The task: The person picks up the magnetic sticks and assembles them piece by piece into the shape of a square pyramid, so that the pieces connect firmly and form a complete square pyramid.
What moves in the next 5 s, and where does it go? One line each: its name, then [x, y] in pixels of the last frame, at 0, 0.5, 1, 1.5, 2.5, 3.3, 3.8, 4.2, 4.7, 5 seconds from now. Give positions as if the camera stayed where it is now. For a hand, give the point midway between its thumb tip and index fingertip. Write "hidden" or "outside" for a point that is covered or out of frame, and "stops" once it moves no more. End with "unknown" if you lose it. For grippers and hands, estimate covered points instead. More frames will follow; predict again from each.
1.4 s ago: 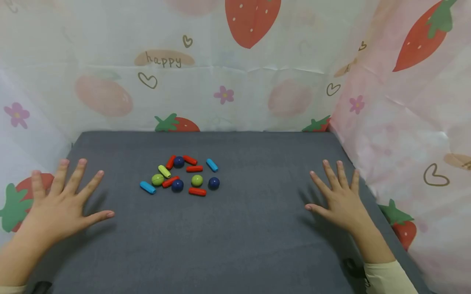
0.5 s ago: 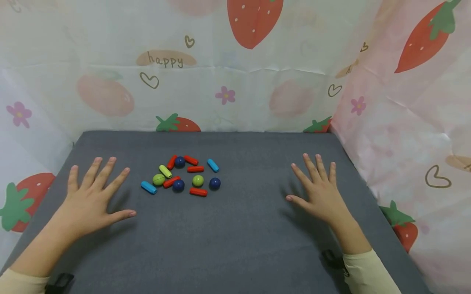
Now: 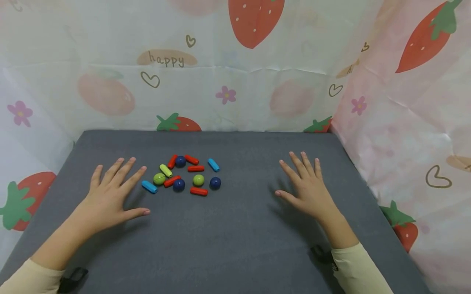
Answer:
dark blue magnetic ball: [215, 183] [215, 183] [215, 183] [215, 183] [215, 183] [215, 184] [215, 184] [220, 184] [238, 184] [245, 185]
red magnetic stick: [199, 191] [199, 191] [199, 191] [199, 191] [199, 191] [199, 191] [200, 191] [204, 188] [217, 185] [229, 183]
left hand: [151, 187] [167, 186] [182, 188] [190, 188] [196, 188] [197, 189] [198, 189] [201, 187] [212, 185] [222, 183]
right hand: [273, 176] [261, 172] [248, 172] [235, 173] [216, 177] [213, 180] [213, 179] [218, 180] [234, 180] [241, 181]

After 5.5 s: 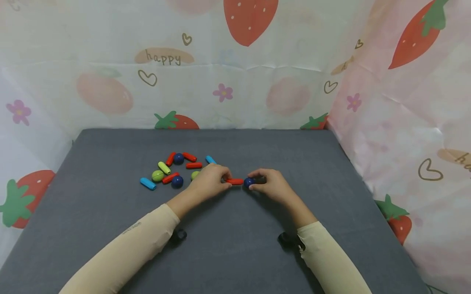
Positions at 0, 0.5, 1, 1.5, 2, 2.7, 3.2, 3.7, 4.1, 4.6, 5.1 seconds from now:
lime green magnetic ball: [196, 176] [196, 176] [196, 176] [196, 176] [196, 176] [197, 176] [206, 178] [216, 180] [222, 183] stops
left hand: [230, 180] [231, 183] [228, 180] [206, 172] [199, 172] [200, 174] [208, 177] [217, 179] [223, 182] stops
right hand: [244, 179] [245, 181] [245, 181] [245, 181] [245, 181] [245, 181] [245, 181] [244, 181] [244, 181] [243, 180] [231, 179]

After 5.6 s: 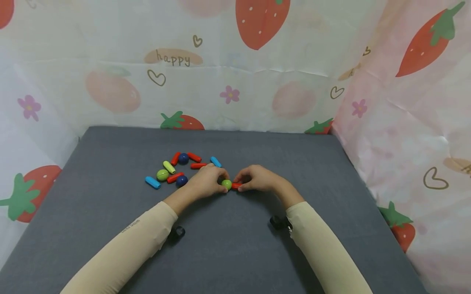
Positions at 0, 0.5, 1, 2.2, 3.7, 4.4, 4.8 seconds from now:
lime green magnetic ball: [227, 185] [226, 184] [229, 183] [237, 180] stops
light blue magnetic stick: [152, 182] [152, 182] [152, 182] [152, 182] [168, 175] [210, 174] [219, 178]
left hand: [227, 183] [227, 183] [215, 178] [153, 175] [168, 178] [207, 175] [216, 178]
right hand: [233, 184] [233, 184] [234, 185] [242, 185] stops

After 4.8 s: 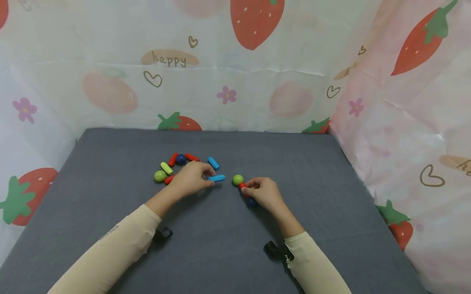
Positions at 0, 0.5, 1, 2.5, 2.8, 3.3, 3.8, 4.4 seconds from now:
light blue magnetic stick: [216, 178] [223, 179] stops
left hand: [214, 179] [220, 179] [222, 180] [219, 178] [204, 177] [182, 176] [182, 180] [183, 181]

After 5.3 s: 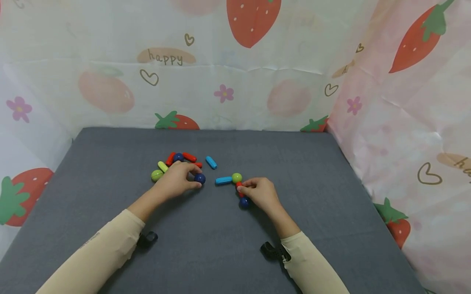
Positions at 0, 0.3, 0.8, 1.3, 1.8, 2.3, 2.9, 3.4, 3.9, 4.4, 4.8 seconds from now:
dark blue magnetic ball: [244, 203] [244, 203] [244, 204] [244, 203] [244, 202] [244, 204] [238, 210] [230, 214] [227, 214] [223, 214] [220, 212]
red magnetic stick: [240, 189] [240, 189] [240, 190] [240, 189] [240, 189] [240, 190] [240, 196] [237, 201] [236, 202] [234, 203] [232, 204]
lime green magnetic ball: [237, 178] [236, 178] [237, 178] [236, 178] [236, 178] [237, 180] [241, 185] [243, 190] [243, 192] [244, 194] [243, 196]
light blue magnetic stick: [224, 180] [223, 180] [224, 180] [224, 180] [224, 180] [224, 181] [228, 182] [231, 183] [232, 184] stops
dark blue magnetic ball: [199, 179] [206, 181] [210, 182] [210, 181] [210, 181] [210, 182] [215, 179] [220, 177] [222, 176] [225, 176] [228, 175]
left hand: [201, 178] [207, 179] [212, 180] [211, 181] [211, 180] [211, 180] [201, 176] [178, 175] [176, 174] [178, 176] [179, 177]
right hand: [237, 186] [237, 186] [236, 186] [239, 177] [232, 174] [232, 176] [236, 181] [238, 186] [239, 188] [238, 190] [238, 192]

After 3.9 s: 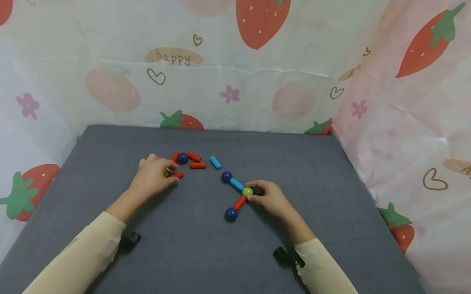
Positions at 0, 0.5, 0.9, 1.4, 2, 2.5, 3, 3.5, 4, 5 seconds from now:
dark blue magnetic ball: [231, 215] [227, 214] [224, 212] [220, 212] [219, 212] [219, 212] [218, 211] stops
red magnetic stick: [240, 203] [238, 203] [236, 205] [235, 205] [233, 205] stops
lime green magnetic ball: [247, 193] [248, 195] [247, 197] [246, 197] [245, 199] [245, 199] [246, 199] [245, 200] stops
red magnetic stick: [176, 176] [177, 176] [178, 177] [192, 171] [214, 170] [219, 173] [223, 176] stops
left hand: [181, 173] [183, 176] [184, 177] [196, 171] [217, 170] [222, 172] [226, 176] stops

